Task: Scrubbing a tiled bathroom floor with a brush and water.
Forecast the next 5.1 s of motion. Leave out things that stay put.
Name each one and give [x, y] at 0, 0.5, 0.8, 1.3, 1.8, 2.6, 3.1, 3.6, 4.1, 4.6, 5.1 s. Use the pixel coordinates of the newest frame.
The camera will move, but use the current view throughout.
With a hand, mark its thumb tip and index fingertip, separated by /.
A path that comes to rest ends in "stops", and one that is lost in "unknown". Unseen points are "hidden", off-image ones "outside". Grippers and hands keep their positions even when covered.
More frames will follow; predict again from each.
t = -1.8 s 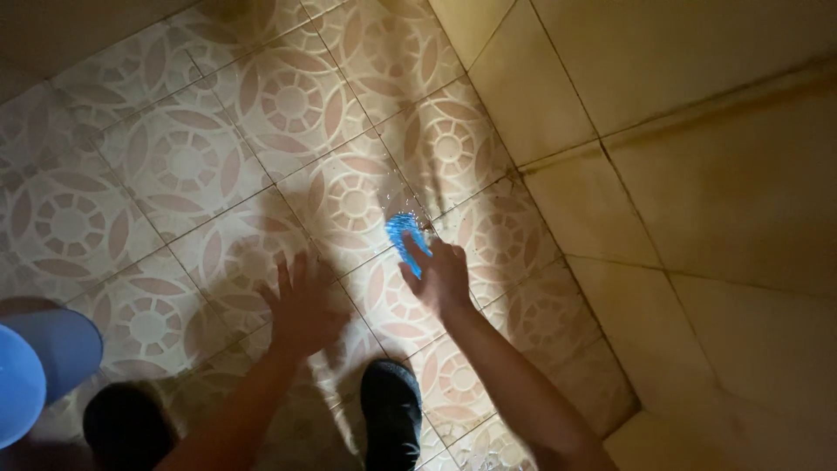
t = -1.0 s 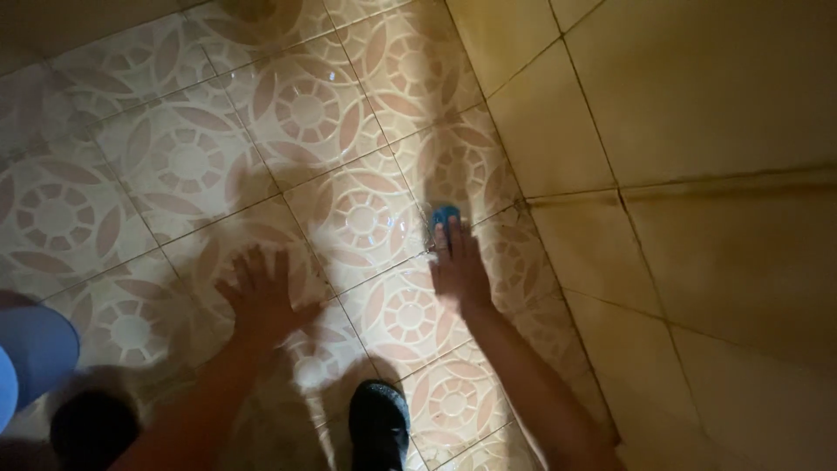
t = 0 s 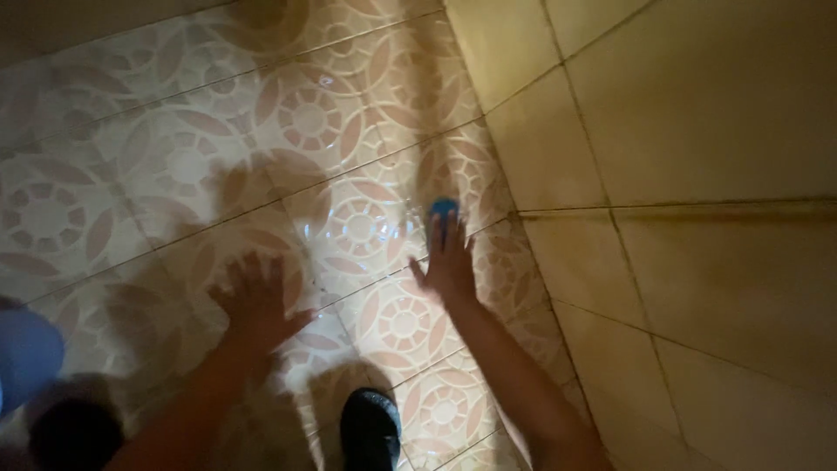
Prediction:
blue scrub brush: [443, 222] [483, 197] [473, 247] [475, 230] [474, 191] [412, 216] [424, 174] [397, 160] [354, 194] [305, 245] [294, 260]
left hand: [311, 313]/[277, 259] [309, 324]/[272, 257] [289, 315]/[249, 249] [297, 321]/[251, 255] [303, 321]/[252, 252] [290, 318]/[240, 255] [288, 313]/[228, 251] [296, 311]/[254, 253] [289, 309]/[238, 253] [287, 312]/[238, 250] [287, 307]/[261, 244]
right hand: [411, 261]/[437, 216] [441, 226]/[475, 188] [437, 279]/[469, 239] [455, 258]/[467, 228] [458, 220]/[467, 185] [401, 254]/[402, 214] [408, 209]/[417, 166] [382, 196]/[386, 153] [352, 232]/[345, 192] [312, 287]/[292, 248] [299, 298]/[278, 266]

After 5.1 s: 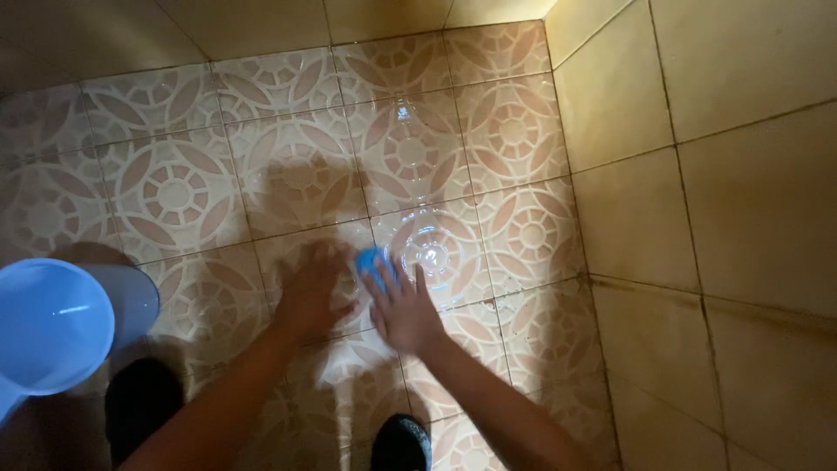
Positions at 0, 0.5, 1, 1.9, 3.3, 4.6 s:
blue scrub brush: [375, 270] [377, 247] [415, 244] [492, 278] [549, 316] [623, 330]
left hand: [354, 312]/[345, 248] [355, 320]/[346, 249] [365, 341]/[350, 267] [383, 337]/[364, 265] [381, 348]/[377, 277] [383, 352]/[372, 279]
right hand: [372, 307]/[361, 272] [373, 293]/[364, 250] [410, 280]/[405, 241] [475, 318]/[483, 277] [529, 342]/[547, 312] [606, 350]/[612, 329]

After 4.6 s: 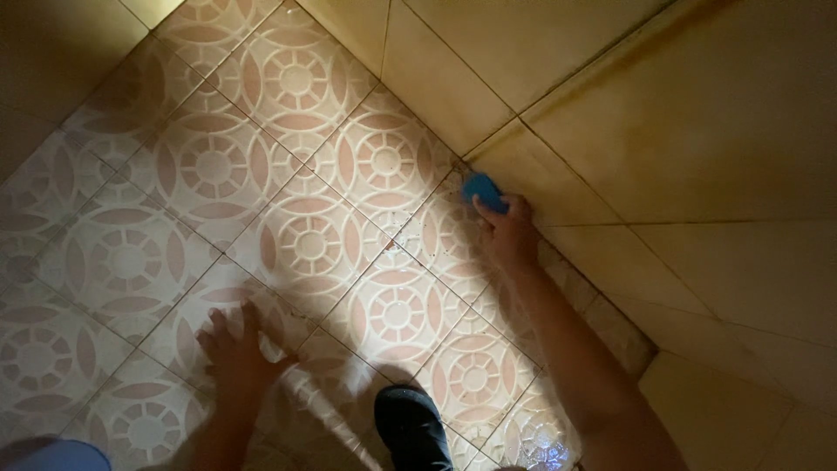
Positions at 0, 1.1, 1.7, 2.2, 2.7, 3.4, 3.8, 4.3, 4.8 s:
blue scrub brush: [485, 195] [424, 193] [399, 207] [381, 254] [347, 233] [337, 270] [341, 307] [357, 326] [266, 303]
left hand: [302, 357]/[246, 304] [316, 351]/[264, 299] [321, 355]/[258, 301] [326, 356]/[270, 305] [320, 362]/[269, 314] [328, 375]/[264, 320] [322, 376]/[260, 326] [311, 378]/[252, 331] [304, 382]/[247, 334]
right hand: [483, 222]/[476, 201] [425, 217]/[415, 185] [405, 230]/[390, 208] [372, 257]/[403, 276] [353, 257]/[342, 223] [348, 294]/[330, 263] [357, 328]/[332, 304] [375, 342]/[346, 327] [286, 317]/[257, 302]

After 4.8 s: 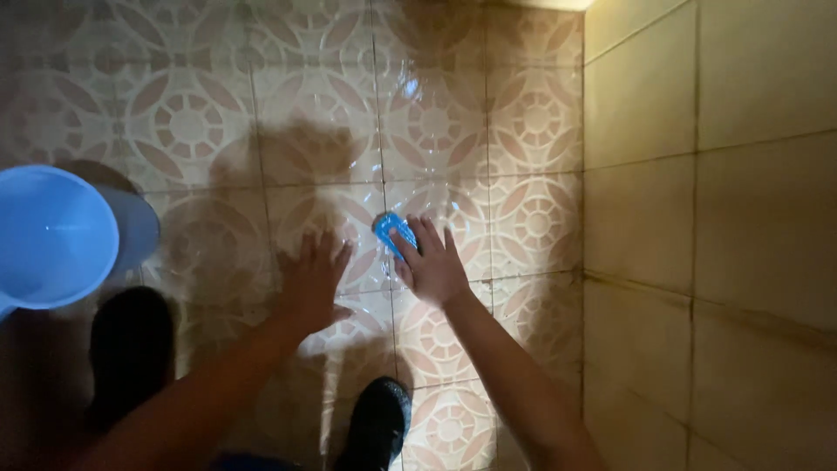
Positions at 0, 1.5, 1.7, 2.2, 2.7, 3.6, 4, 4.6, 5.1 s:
blue scrub brush: [396, 237] [305, 281] [318, 241] [289, 266] [288, 198] [284, 244] [305, 293] [310, 333] [351, 263]
left hand: [346, 315]/[349, 243] [248, 273]/[246, 206] [243, 271]/[244, 205] [244, 275]/[234, 208] [242, 279]/[234, 210] [237, 271]/[228, 214] [255, 297]/[259, 225] [240, 296]/[276, 244] [255, 293]/[292, 246]
right hand: [399, 260]/[391, 231] [305, 310]/[298, 280] [316, 269]/[312, 240] [285, 292]/[277, 262] [286, 227]/[282, 199] [277, 272]/[274, 243] [316, 318]/[299, 294] [309, 360]/[300, 333] [345, 285]/[348, 257]

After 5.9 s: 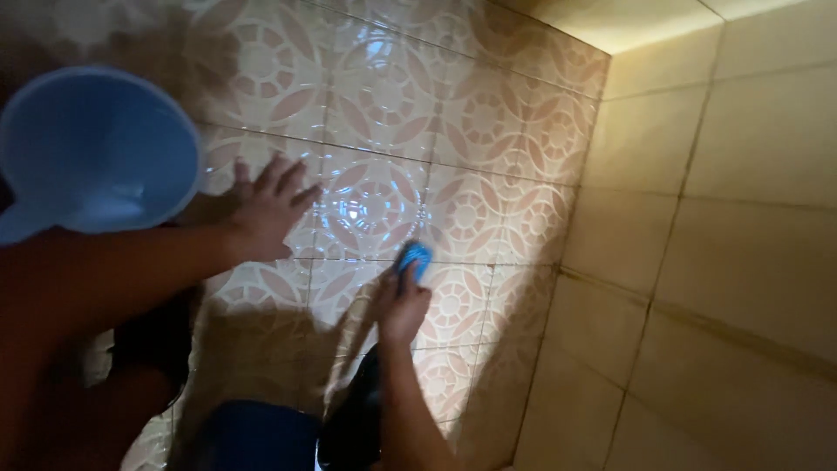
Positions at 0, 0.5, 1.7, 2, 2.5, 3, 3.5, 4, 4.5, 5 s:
blue scrub brush: [412, 264] [443, 248] [459, 294] [497, 267] [496, 284] [468, 323] [496, 304] [515, 299] [452, 280] [445, 256]
left hand: [286, 252]/[317, 190] [285, 251]/[316, 184] [292, 244]/[333, 181] [294, 241]/[334, 179] [294, 245]/[337, 178] [295, 246]/[339, 177] [287, 245]/[338, 177] [296, 244]/[335, 169] [284, 238]/[322, 169] [286, 242]/[316, 173]
right hand: [390, 279]/[410, 262] [425, 261]/[446, 243] [437, 308]/[458, 290] [473, 270]/[499, 261] [479, 295]/[500, 277] [446, 330]/[473, 317] [479, 304]/[500, 304] [498, 299]/[520, 297] [431, 294]/[452, 275] [423, 271]/[439, 251]

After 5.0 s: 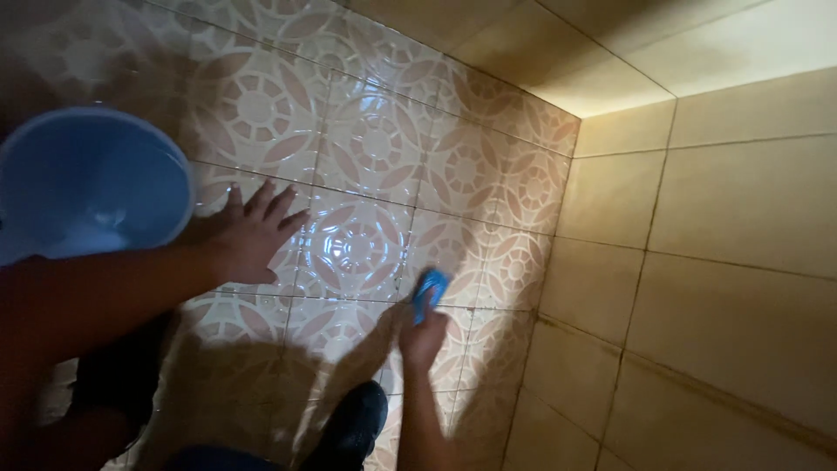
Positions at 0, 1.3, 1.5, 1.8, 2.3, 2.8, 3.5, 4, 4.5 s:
blue scrub brush: [428, 294] [396, 248] [361, 281] [360, 251] [324, 289] [329, 256] [302, 250] [285, 232] [265, 297]
left hand: [271, 280]/[304, 215] [266, 284]/[300, 220] [272, 279]/[299, 218] [269, 280]/[298, 218] [269, 279]/[289, 209] [268, 278]/[286, 212] [262, 269]/[275, 205] [261, 246]/[269, 200] [263, 237]/[266, 195]
right hand: [406, 310]/[423, 290] [379, 270]/[393, 243] [351, 313]/[359, 276] [349, 279]/[355, 250] [320, 322]/[318, 288] [323, 294]/[327, 264] [288, 295]/[293, 252] [283, 268]/[273, 232] [270, 325]/[253, 301]

